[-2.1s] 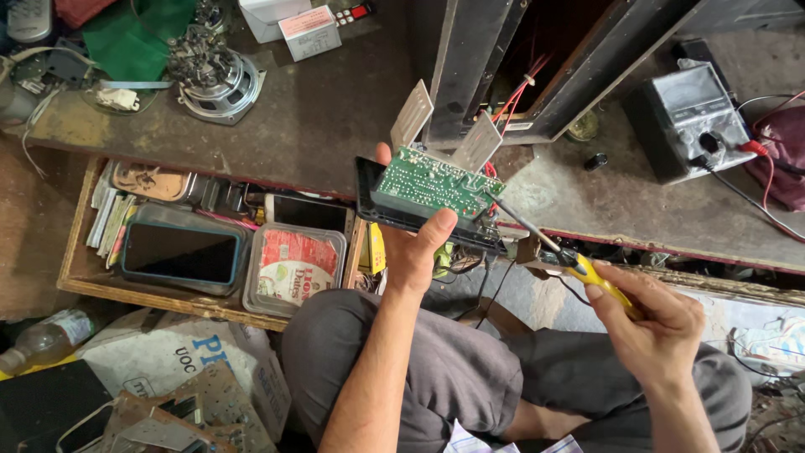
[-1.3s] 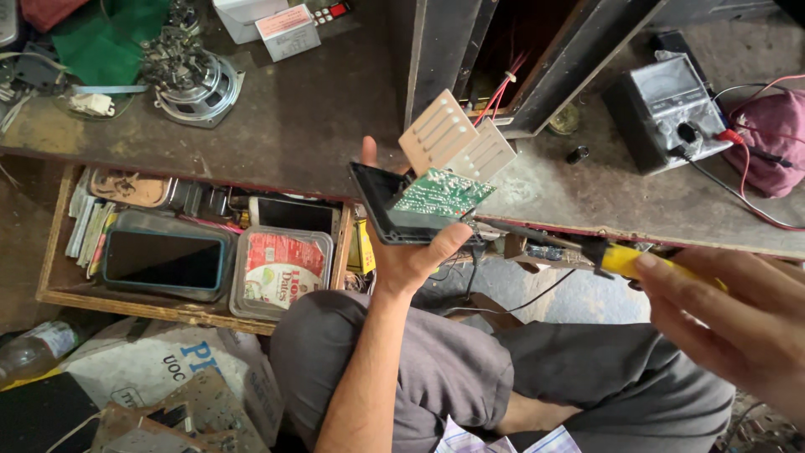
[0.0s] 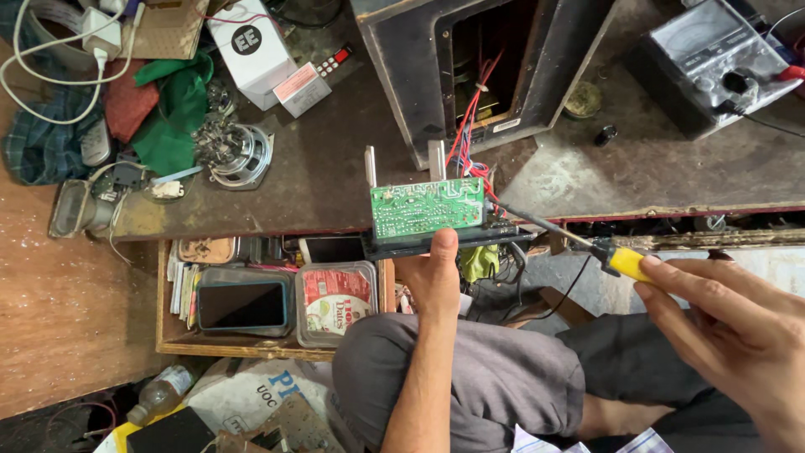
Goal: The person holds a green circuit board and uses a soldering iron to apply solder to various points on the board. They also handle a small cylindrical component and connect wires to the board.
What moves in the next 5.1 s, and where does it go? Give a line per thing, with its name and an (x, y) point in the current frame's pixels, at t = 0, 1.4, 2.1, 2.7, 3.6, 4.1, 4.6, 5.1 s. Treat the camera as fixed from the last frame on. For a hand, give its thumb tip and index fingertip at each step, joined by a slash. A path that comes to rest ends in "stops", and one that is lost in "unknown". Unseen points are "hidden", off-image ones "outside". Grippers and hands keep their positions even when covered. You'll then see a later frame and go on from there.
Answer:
green circuit board on black panel: (428, 211) (426, 214) (425, 213) (426, 216) (448, 221) (445, 222) (417, 214) (417, 214)
yellow-handled soldering iron: (609, 254) (581, 248) (578, 246) (658, 255) (684, 278) (673, 268) (725, 280) (758, 305)
left hand: (447, 235)/(410, 210) (442, 230)/(415, 204) (443, 231)/(415, 202) (444, 232)/(419, 215) (489, 245)/(471, 221) (488, 252)/(479, 227) (489, 270)/(475, 245) (543, 296)/(521, 273)
right hand: (648, 284)/(649, 253) (617, 273)/(618, 247) (617, 272)/(620, 245) (689, 284)/(704, 269) (711, 315)/(723, 300) (701, 305)/(709, 287) (745, 320)/(760, 298) (714, 335)/(725, 313)

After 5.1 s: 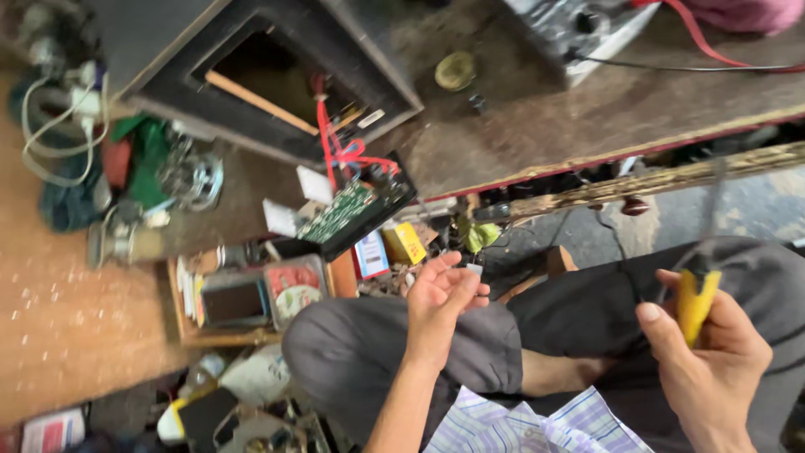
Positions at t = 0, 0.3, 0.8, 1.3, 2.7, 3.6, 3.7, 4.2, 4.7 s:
green circuit board on black panel: (343, 214) (343, 214) (335, 230) (324, 227) (325, 225) (335, 225) (337, 224) (340, 223) (323, 226)
yellow-handled soldering iron: (699, 267) (664, 272) (643, 292) (656, 266) hidden hidden hidden hidden hidden
left hand: (469, 279)/(458, 257) (359, 261)/(360, 252) (329, 261)/(332, 250) (329, 271)/(319, 250) (315, 272)/(314, 235) (329, 268)/(316, 235) (329, 268)/(316, 236) (331, 264)/(315, 233) (302, 272)/(314, 232)
right hand: (647, 304)/(665, 278) (627, 316)/(632, 297) (615, 336)/(608, 305) (614, 277)/(623, 263) (580, 185)/(592, 185) (318, 427)/(325, 420) (310, 438)/(318, 431) outside (431, 184)/(446, 182)

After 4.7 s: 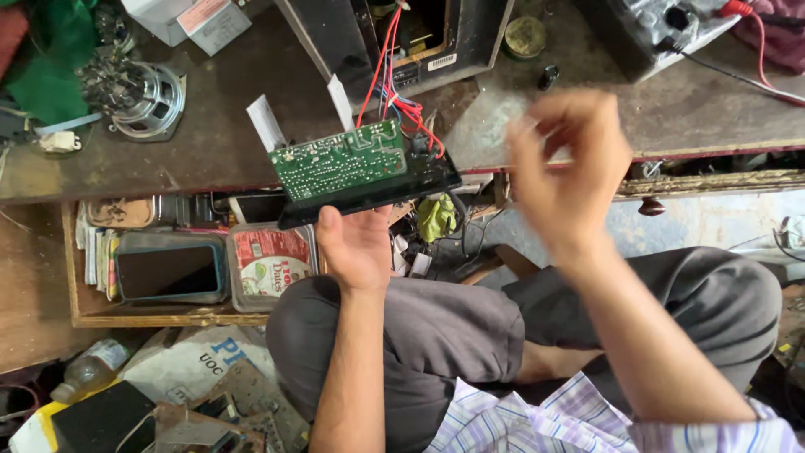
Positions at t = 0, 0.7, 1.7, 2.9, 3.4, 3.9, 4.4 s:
green circuit board on black panel: (346, 165) (328, 159) (320, 162) (338, 167) (347, 177) (331, 180) (317, 199)
small black cylindrical capacitor: (547, 77) (539, 79) (526, 91) (532, 100) (470, 96) (411, 146) (348, 127)
left hand: (324, 213)/(333, 170) (271, 182)/(318, 121) (273, 170)/(299, 111) (260, 174)/(336, 123) (267, 171)/(335, 126) (249, 163)/(346, 125) (245, 172)/(309, 137)
right hand: (513, 126)/(538, 124) (524, 87)/(540, 67) (521, 101)/(525, 77) (522, 112)/(536, 91) (484, 109)/(479, 83) (422, 155)/(418, 126) (372, 130)/(352, 110)

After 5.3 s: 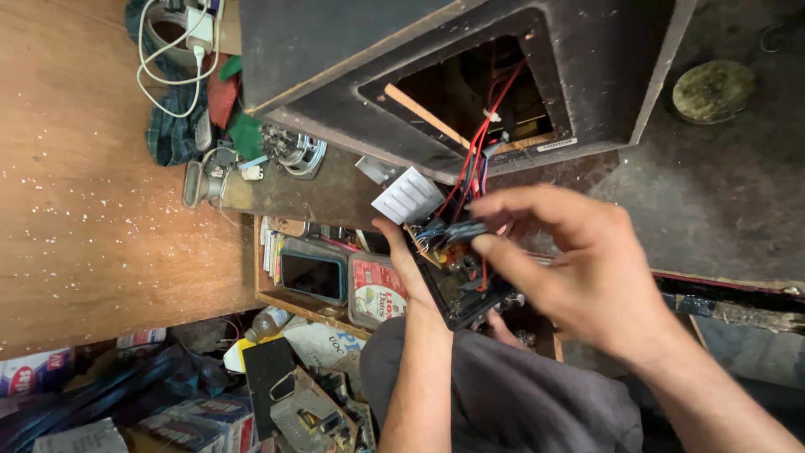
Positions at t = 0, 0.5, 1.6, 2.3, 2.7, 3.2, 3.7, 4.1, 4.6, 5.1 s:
green circuit board on black panel: (436, 252) (439, 249) (443, 252) (431, 221) (433, 235) (426, 240) (428, 242) (420, 247) hidden hidden
small black cylindrical capacitor: (465, 230) (472, 235) (504, 252) (530, 242) (506, 252) (495, 244) (492, 239) (492, 236) (495, 222) (497, 221)
left hand: (373, 219)/(435, 183) (376, 220)/(443, 186) (379, 234)/(444, 197) (409, 243)/(417, 205) (383, 225)/(408, 209) (376, 227)/(399, 216) (381, 226)/(405, 208) (378, 233)/(397, 216) unknown
right hand: (486, 250)/(481, 212) (497, 246)/(486, 217) (521, 267)/(534, 243) (547, 250)/(538, 226) (530, 254)/(518, 238) (519, 248)/(541, 249) (524, 248)/(545, 244) (530, 245)/(547, 232) (532, 239)/(555, 222) (522, 237)/(554, 225)

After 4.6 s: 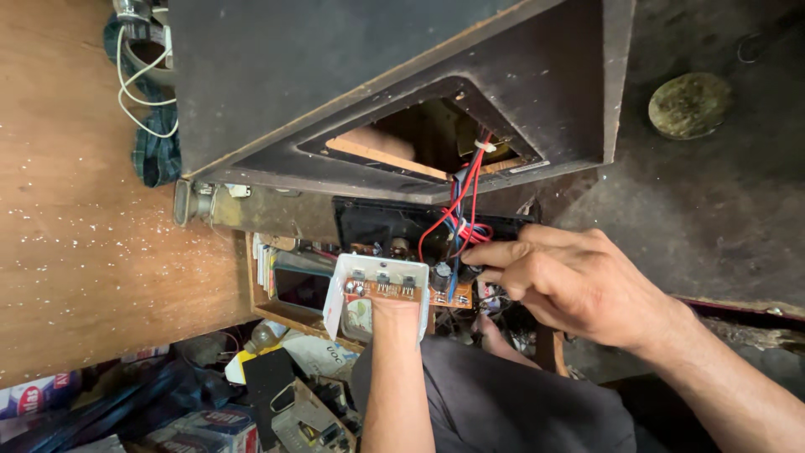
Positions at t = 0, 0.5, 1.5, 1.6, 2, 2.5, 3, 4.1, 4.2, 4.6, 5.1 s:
green circuit board on black panel: hidden hidden hidden hidden hidden hidden hidden hidden (404, 269) (401, 282) (445, 316)
small black cylindrical capacitor: (468, 273) (469, 274) (468, 279) (467, 279) (461, 284) (458, 279) (463, 285) (457, 281) (458, 284) (462, 294) hidden
right hand: (510, 289)/(528, 280) (497, 289)/(527, 284) (507, 288)/(531, 282) (505, 290)/(528, 282) (489, 296)/(519, 291) (474, 313)/(506, 299) (465, 319)/(522, 306) (473, 299)/(494, 293) (471, 300)/(495, 296) (478, 314)/(518, 319) (532, 293)/(569, 281)

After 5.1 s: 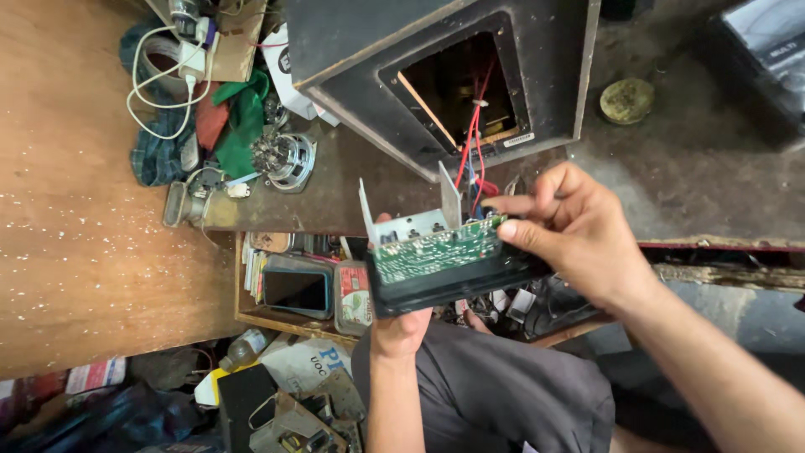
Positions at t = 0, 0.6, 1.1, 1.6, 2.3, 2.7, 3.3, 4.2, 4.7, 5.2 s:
green circuit board on black panel: (440, 255) (518, 242) (518, 234) (508, 232) (512, 242) (533, 243) (538, 235) (529, 237) (530, 237) (564, 230)
left hand: (418, 318)/(400, 240) (506, 251)/(495, 178) (513, 234)/(500, 193) (505, 235)/(509, 194) (507, 223)/(505, 191) (520, 231)/(517, 193) (526, 220)/(526, 192) (539, 222)/(525, 195) (536, 225)/(525, 198) (536, 207)/(531, 184)
right hand: (510, 225)/(538, 207) (542, 218)/(560, 188) (535, 216)/(550, 191) (536, 221)/(532, 199) (536, 251)/(560, 236) (556, 241)/(587, 226) (567, 270)/(539, 210) (550, 264)/(532, 219) (543, 259)/(536, 215) (731, 371)/(752, 341)

